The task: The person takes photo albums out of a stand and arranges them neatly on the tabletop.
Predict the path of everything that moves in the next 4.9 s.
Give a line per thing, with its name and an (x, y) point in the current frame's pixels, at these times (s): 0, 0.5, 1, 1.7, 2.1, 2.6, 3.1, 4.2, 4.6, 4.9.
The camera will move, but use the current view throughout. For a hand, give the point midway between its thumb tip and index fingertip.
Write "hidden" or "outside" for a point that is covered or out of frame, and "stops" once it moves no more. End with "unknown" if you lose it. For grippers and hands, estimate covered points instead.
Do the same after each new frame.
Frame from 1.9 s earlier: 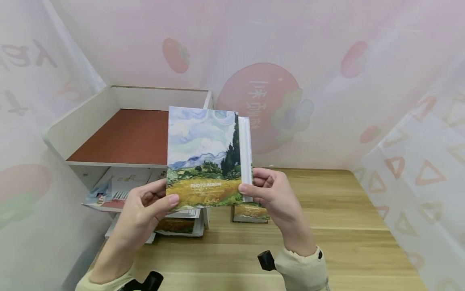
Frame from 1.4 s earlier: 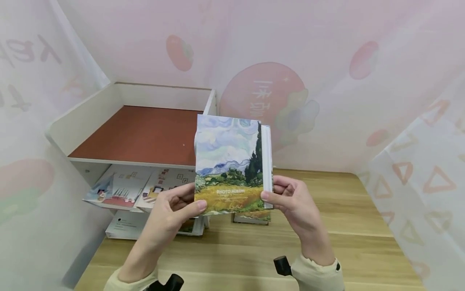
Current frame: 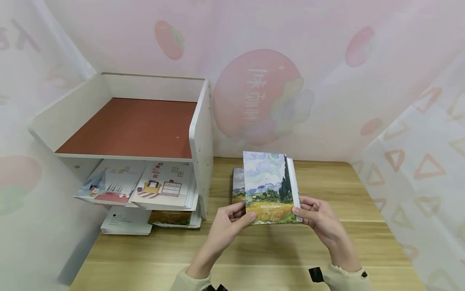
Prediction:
photo album with wheat field painting cover: (272, 188) (277, 186) (280, 186) (285, 188) (285, 187) (286, 190) (283, 193) stops
left hand: (248, 211) (252, 200) (261, 196) (262, 199) (262, 198) (263, 200) stops
right hand: (285, 205) (287, 201) (291, 198) (293, 201) (293, 200) (294, 204) stops

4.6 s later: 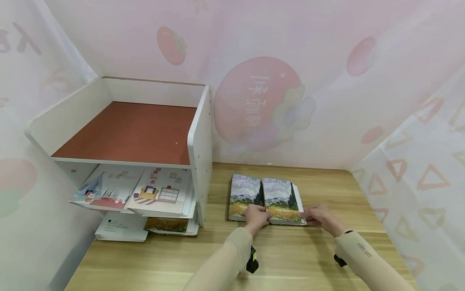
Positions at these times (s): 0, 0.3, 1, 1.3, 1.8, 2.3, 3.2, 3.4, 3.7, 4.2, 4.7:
left hand: (263, 210) (262, 209) (262, 209) (262, 209) (262, 209) (263, 209) (260, 216) (260, 223) (256, 229) (237, 234) (202, 233)
right hand: (293, 215) (294, 215) (294, 213) (295, 214) (294, 215) (294, 216) (292, 202) (289, 203) (286, 207) (264, 213) (233, 217)

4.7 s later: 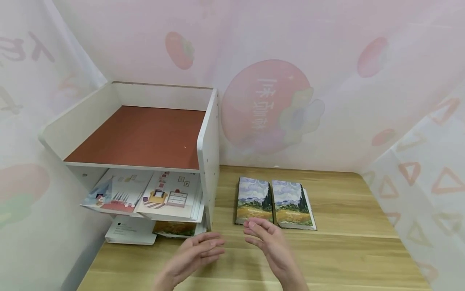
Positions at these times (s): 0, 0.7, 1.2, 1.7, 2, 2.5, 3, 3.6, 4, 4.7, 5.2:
left hand: (210, 237) (166, 225) (154, 212) (141, 200) (143, 200) (143, 200) (143, 201) (142, 201) (143, 204) (140, 211) (138, 214)
right hand: (242, 221) (215, 218) (199, 214) (193, 206) (191, 206) (189, 206) (189, 207) (188, 206) (187, 210) (185, 217) (184, 217)

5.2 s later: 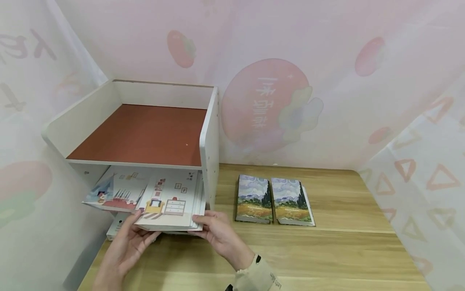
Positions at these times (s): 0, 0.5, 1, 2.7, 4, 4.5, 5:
white photo album with armchair and dresser illustration: (171, 200) (170, 201) (170, 204) (162, 230) (192, 232) (210, 232) (220, 232)
left hand: (141, 211) (140, 211) (137, 215) (121, 251) (159, 260) (181, 263) (193, 263)
right hand: (186, 214) (185, 215) (183, 219) (170, 252) (205, 250) (225, 245) (233, 241)

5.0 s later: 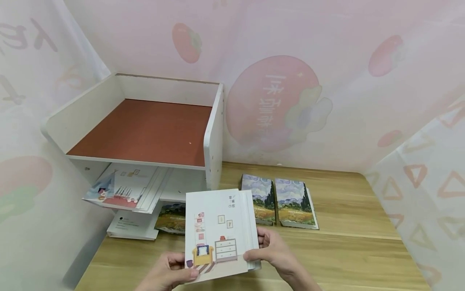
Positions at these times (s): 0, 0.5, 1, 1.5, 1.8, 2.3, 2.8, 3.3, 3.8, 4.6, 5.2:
white photo album with armchair and dresser illustration: (222, 234) (229, 233) (232, 233) (239, 231) (244, 230) (253, 229) (264, 227) (275, 229) (279, 228) (283, 228) (285, 227)
left hand: (194, 266) (203, 265) (207, 262) (213, 260) (219, 256) (227, 257) (240, 251) (252, 253) (258, 250) (264, 252) (267, 252)
right hand: (236, 244) (243, 243) (248, 243) (254, 242) (258, 242) (265, 244) (276, 242) (285, 248) (288, 246) (292, 247) (294, 243)

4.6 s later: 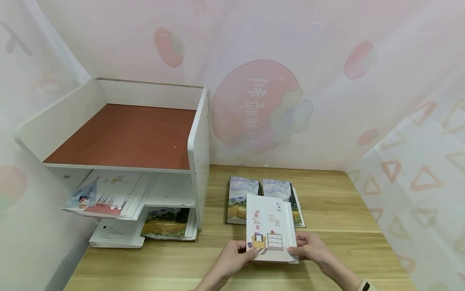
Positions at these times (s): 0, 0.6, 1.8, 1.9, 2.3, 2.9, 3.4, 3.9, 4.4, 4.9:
white photo album with armchair and dresser illustration: (271, 228) (273, 227) (285, 222) (286, 222) (288, 222) (293, 221) (297, 220) (297, 221) (297, 222) (305, 219)
left hand: (252, 252) (255, 252) (268, 246) (270, 247) (272, 246) (279, 244) (282, 243) (282, 242) (282, 241) (289, 236)
right hand: (280, 245) (282, 242) (295, 234) (296, 235) (298, 236) (304, 233) (307, 232) (308, 232) (308, 232) (314, 229)

